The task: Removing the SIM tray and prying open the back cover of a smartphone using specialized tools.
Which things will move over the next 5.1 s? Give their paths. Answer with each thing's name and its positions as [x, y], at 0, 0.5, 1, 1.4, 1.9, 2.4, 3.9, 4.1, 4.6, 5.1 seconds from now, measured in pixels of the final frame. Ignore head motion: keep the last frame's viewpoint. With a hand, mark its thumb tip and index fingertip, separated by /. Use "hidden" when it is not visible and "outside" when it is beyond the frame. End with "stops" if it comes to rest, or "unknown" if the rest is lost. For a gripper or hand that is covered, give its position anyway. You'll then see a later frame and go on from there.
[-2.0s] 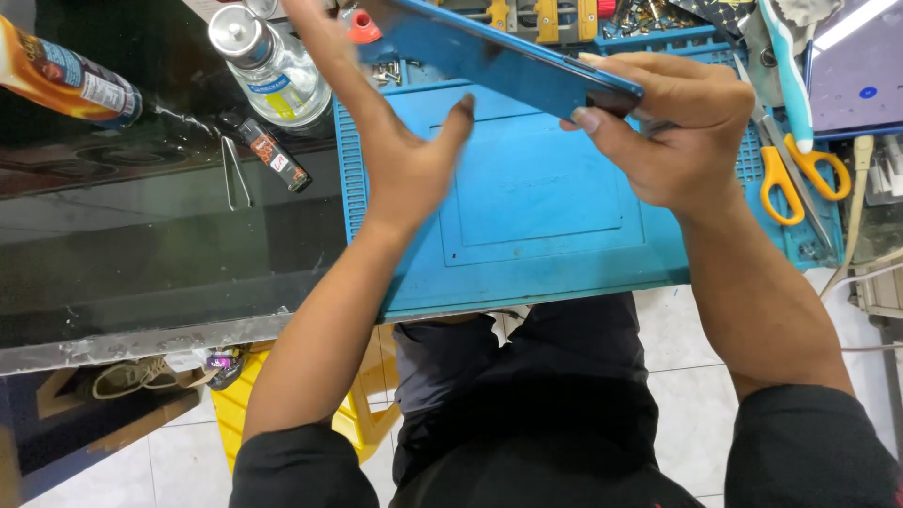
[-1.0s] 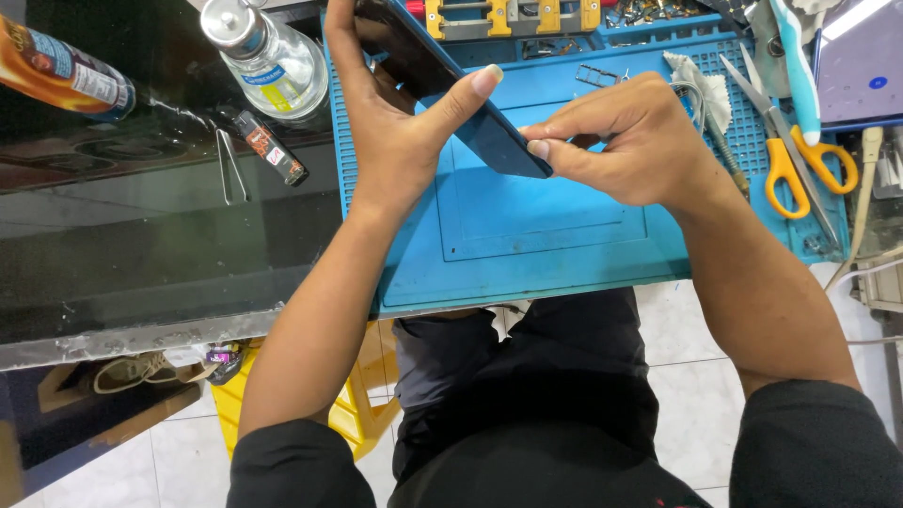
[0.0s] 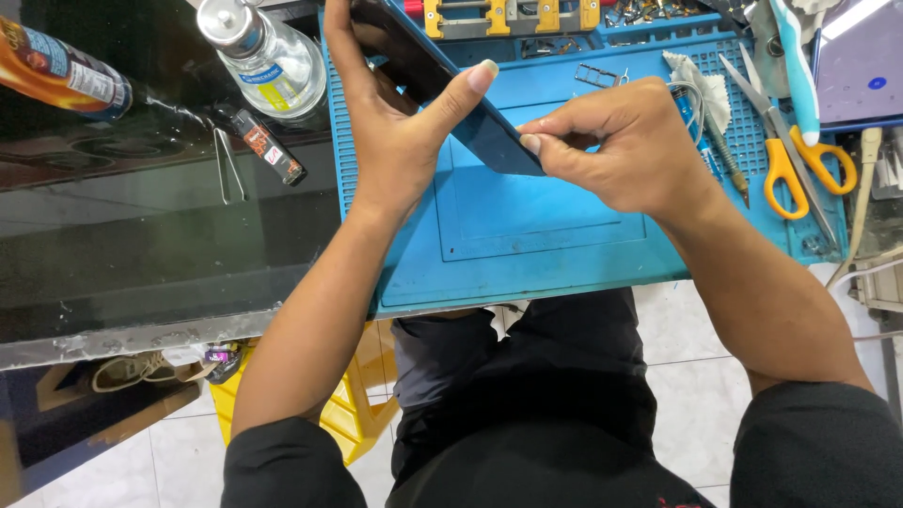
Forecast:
blue smartphone: [440, 85] [437, 79] [445, 82] [450, 87] [441, 81] [443, 90] [450, 99] [451, 98] [446, 97] [458, 111]
left hand: [480, 70]/outside [477, 64]/outside [483, 67]/outside [490, 71]/outside [481, 63]/outside [475, 59]/outside [482, 62]/[395, 2] [480, 64]/outside [478, 71]/outside [481, 84]/[378, 27]
right hand: [528, 139]/[519, 139] [523, 136]/[517, 132] [529, 135]/[514, 126] [532, 142]/[519, 134] [526, 133]/[517, 134] [532, 141]/[514, 126] [524, 140]/[521, 137] [527, 139]/[513, 120] [518, 141]/[507, 133] [527, 144]/[524, 143]

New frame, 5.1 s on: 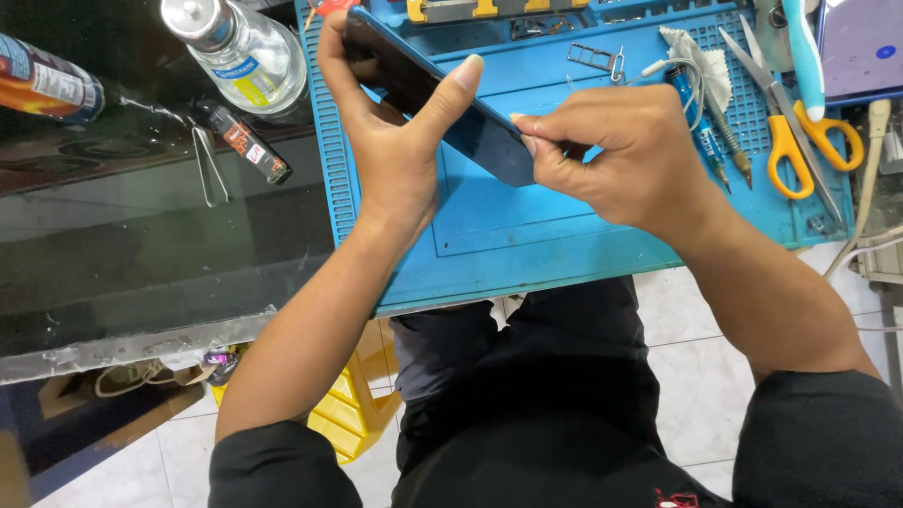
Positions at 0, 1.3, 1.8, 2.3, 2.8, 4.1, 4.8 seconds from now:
blue smartphone: [446, 102] [485, 112] [487, 112] [487, 112] [487, 112] [530, 136] [530, 134]
long metal tweezers: [808, 155] [808, 155] [813, 151] [810, 154] [811, 155] [703, 206] [749, 147]
left hand: [469, 73]/[356, 14] [487, 76]/[411, 23] [487, 77]/[411, 19] [485, 77]/[410, 20] [487, 75]/[411, 22] [538, 115]/[454, 79] [531, 107]/[454, 76]
right hand: [520, 134]/[517, 133] [790, 119]/[800, 114] [804, 145]/[808, 131] [801, 160]/[807, 130] [798, 161]/[804, 134] [630, 171]/[655, 171] [701, 184]/[804, 75]

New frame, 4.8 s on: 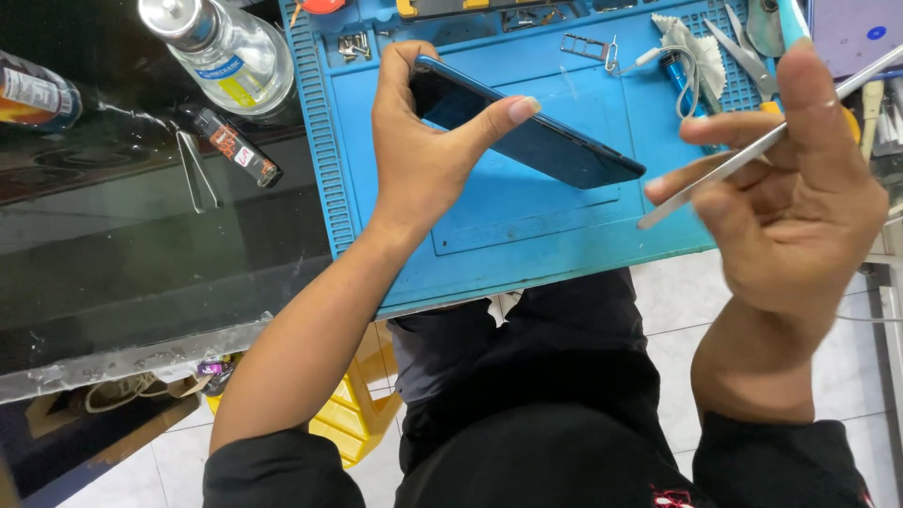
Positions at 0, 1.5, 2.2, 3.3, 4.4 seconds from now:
blue smartphone: [525, 130] [522, 133] [524, 134] [521, 135] [489, 120]
long metal tweezers: [773, 138] [677, 209] [671, 205] [618, 215] [686, 112]
left hand: [525, 102]/[444, 73] [536, 116]/[451, 81] [541, 120]/[453, 84] [513, 100]/[462, 86] [457, 60]/[408, 65]
right hand: [698, 176]/[801, 62] [603, 172]/[636, 184] [592, 166]/[610, 182] [571, 171]/[572, 182] [663, 122]/[685, 96]

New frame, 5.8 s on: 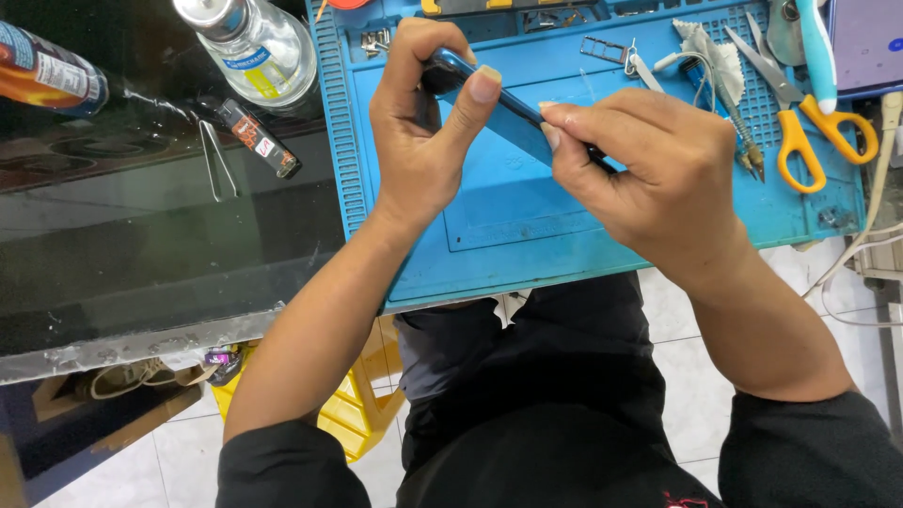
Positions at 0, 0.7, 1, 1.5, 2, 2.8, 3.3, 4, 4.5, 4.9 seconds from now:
blue smartphone: [525, 119] [517, 110] [490, 102] [478, 105] [521, 110] [518, 131] [513, 126] [504, 52] [505, 78] [518, 86]
left hand: [489, 71]/[472, 66] [496, 84]/outside [484, 87]/[438, 17] [475, 89]/[431, 21] [503, 70]/outside [507, 69]/[485, 17] [499, 61]/[480, 16] [560, 125]/outside [541, 130]/outside [543, 128]/outside
right hand: [559, 118]/[554, 116] [560, 126]/[544, 105] [546, 127]/[540, 76] [531, 122]/[520, 91] [568, 82]/[541, 35] [556, 69]/outside [549, 56]/outside [566, 59]/outside [596, 71]/[583, 47] [598, 76]/[590, 56]

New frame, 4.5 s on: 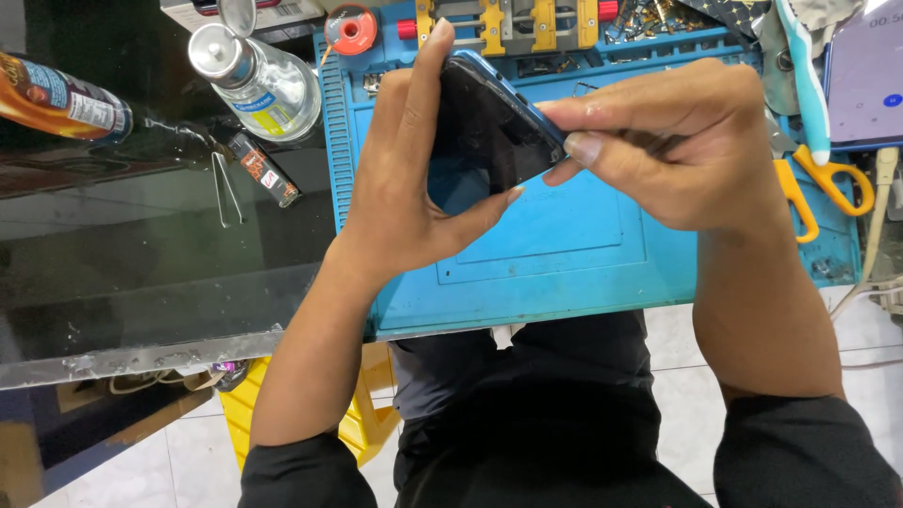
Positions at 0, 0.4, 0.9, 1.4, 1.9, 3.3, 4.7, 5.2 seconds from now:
blue smartphone: [480, 138] [493, 145] [500, 148] [507, 150] [496, 160] [497, 161] [496, 171] [494, 172]
left hand: [519, 181]/[435, 43] [520, 180]/[457, 59] [519, 178]/[468, 65] [522, 183]/[475, 66] [527, 188]/[500, 83] [519, 205]/[502, 136] [519, 214]/[499, 151] [524, 212]/[500, 153]
right hand: [565, 135]/[551, 114] [569, 138]/[561, 120] [566, 143]/[570, 119] [570, 124]/[555, 95] [577, 114]/[571, 99] [622, 129]/[591, 122] [623, 140]/[591, 134] [620, 144]/[588, 140]

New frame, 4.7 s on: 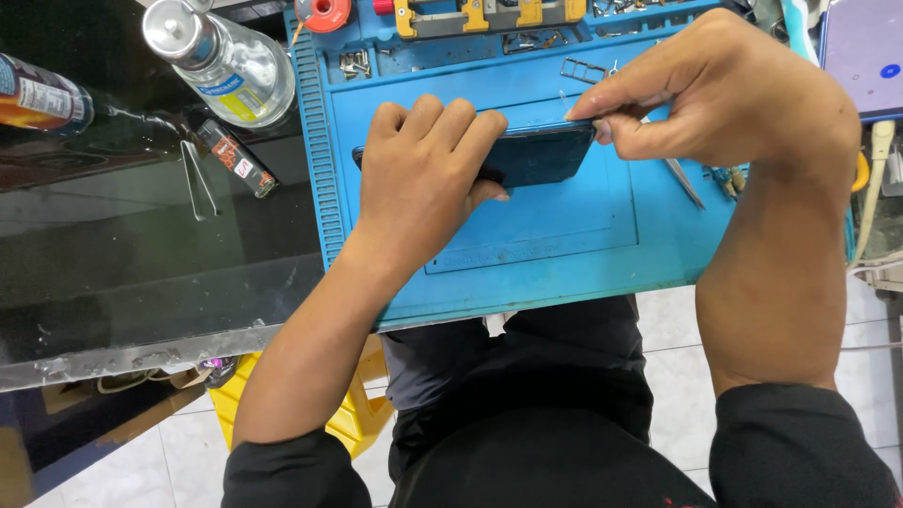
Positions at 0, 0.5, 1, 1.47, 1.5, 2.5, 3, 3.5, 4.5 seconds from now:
blue smartphone: [483, 155] [480, 157] [476, 168] [476, 160] [476, 160] [509, 162] [498, 132] [486, 133] [473, 133]
left hand: [508, 200]/[484, 134] [513, 198]/[486, 137] [525, 191]/[485, 145] [464, 189]/[422, 105] [445, 187]/[405, 116] [470, 152]/[455, 133] [457, 113]/[359, 45] [455, 107]/[399, 63] [489, 144]/[398, 46]
right hand: [613, 120]/[580, 114] [610, 124]/[577, 121] [567, 140]/[555, 142] [556, 129]/[539, 129] [556, 127]/[540, 128] [539, 162]/[504, 137] [531, 131]/[493, 95] [528, 187]/[484, 116] [591, 209]/[524, 136]

